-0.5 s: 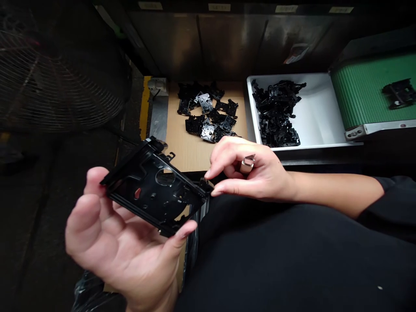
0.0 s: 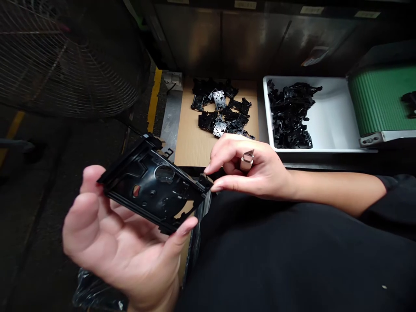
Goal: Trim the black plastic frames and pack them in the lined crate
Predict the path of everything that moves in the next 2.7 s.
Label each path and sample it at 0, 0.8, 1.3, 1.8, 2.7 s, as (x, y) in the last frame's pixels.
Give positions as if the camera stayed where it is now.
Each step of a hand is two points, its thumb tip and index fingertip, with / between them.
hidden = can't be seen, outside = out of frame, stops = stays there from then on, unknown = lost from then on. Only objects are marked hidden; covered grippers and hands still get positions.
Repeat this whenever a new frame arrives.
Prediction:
black plastic frame: (155, 185) (121, 211) (114, 221) (123, 220) (162, 198)
small metal trimming knife: (245, 162) (212, 183) (208, 196) (205, 200) (199, 204)
left hand: (208, 225)/(89, 197) (180, 240)/(25, 244) (174, 245)/(9, 263) (172, 245)/(34, 247) (164, 196)/(159, 196)
right hand: (210, 195)/(209, 176) (175, 220)/(175, 200) (171, 232)/(170, 214) (173, 229)/(159, 209) (191, 214)/(189, 209)

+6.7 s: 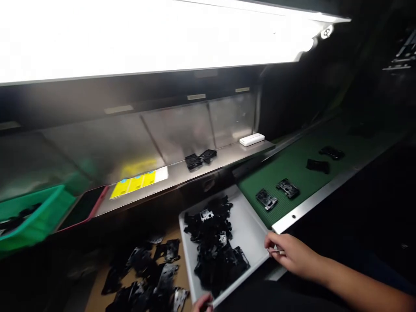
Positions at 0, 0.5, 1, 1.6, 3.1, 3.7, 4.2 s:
small metal trimming knife: (276, 251) (319, 222) (321, 221) (301, 245) (322, 244) (342, 196) (320, 202)
black plastic frame: (266, 199) (270, 195) (335, 172) (320, 204) hidden hidden hidden
black plastic frame: (287, 188) (287, 188) (287, 188) (287, 188) (282, 188) (310, 190) (301, 199)
right hand: (273, 256)/(269, 254) (310, 222)/(310, 223) (313, 222)/(312, 226) (294, 250)/(294, 252) (308, 240)/(307, 240) (328, 197)/(321, 200) (307, 207)/(304, 208)

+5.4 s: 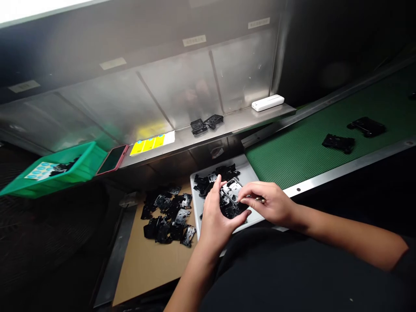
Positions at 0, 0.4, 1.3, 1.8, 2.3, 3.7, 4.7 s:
small metal trimming knife: (259, 200) (227, 212) (252, 223) (342, 198) (408, 192) (320, 197) (349, 189)
black plastic frame: (232, 196) (211, 205) (170, 199) hidden hidden hidden hidden
black plastic frame: (339, 143) (339, 143) (339, 143) (339, 143) (330, 138) (184, 201) hidden
left hand: (246, 210)/(220, 175) (224, 219)/(198, 187) (177, 196)/(170, 194) (283, 158)/(278, 152) (333, 147)/(315, 128) (190, 202)/(179, 197) (266, 154)/(262, 151)
right hand: (243, 200)/(241, 204) (218, 211)/(213, 215) (241, 221)/(239, 223) (327, 193)/(323, 194) (391, 186)/(385, 188) (304, 193)/(301, 191) (335, 185)/(331, 185)

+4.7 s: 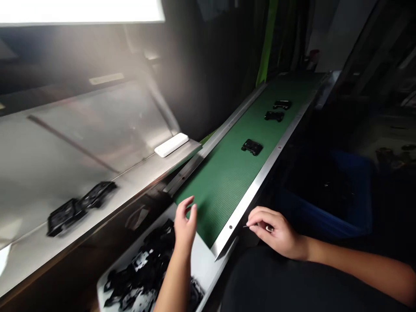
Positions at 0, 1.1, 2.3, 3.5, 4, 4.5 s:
small metal trimming knife: (263, 227) (289, 161) (199, 295) (266, 220) (343, 192) hidden
black plastic frame: (252, 147) (257, 167) (180, 280) hidden hidden hidden
black plastic frame: (274, 115) (274, 115) (274, 115) (274, 115) (272, 115) (279, 103)
left hand: (195, 205)/(192, 200) (269, 180)/(246, 152) (195, 299)/(152, 275) unknown
right hand: (253, 228)/(250, 230) (275, 163)/(272, 165) outside (255, 221)/(254, 221) (331, 184)/(324, 189) unknown

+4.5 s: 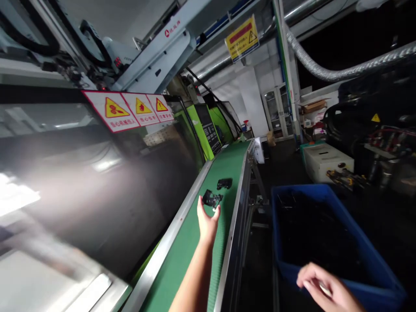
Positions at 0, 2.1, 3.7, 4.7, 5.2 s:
small metal trimming knife: hidden outside (263, 281) hidden hidden
black plastic frame: (224, 184) (224, 184) outside hidden hidden
left hand: (216, 204)/(203, 195) outside outside unknown

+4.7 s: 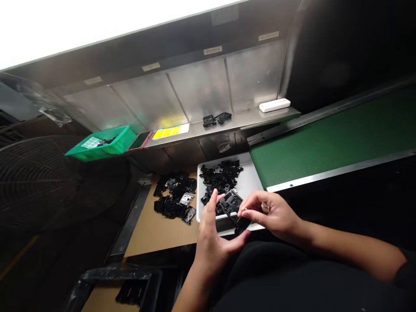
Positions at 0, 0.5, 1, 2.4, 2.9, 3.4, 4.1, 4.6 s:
small metal trimming knife: (261, 208) (218, 231) (223, 223) (213, 207) (179, 158) (185, 185) (193, 224) (195, 228)
black plastic frame: (233, 210) (174, 236) (180, 237) (165, 178) hidden hidden hidden hidden
left hand: (244, 229)/(215, 191) (210, 249)/(183, 215) (222, 242)/(189, 214) (174, 177)/(173, 175) (176, 215)/(178, 212) (172, 250)/(178, 236) (171, 229)/(171, 227) (158, 203)/(159, 203)
right hand: (242, 214)/(243, 215) (199, 238)/(202, 238) (211, 233)/(210, 231) (203, 206)/(204, 209) (173, 158)/(171, 159) (167, 139)/(169, 134) (189, 225)/(186, 226) (192, 230)/(187, 230)

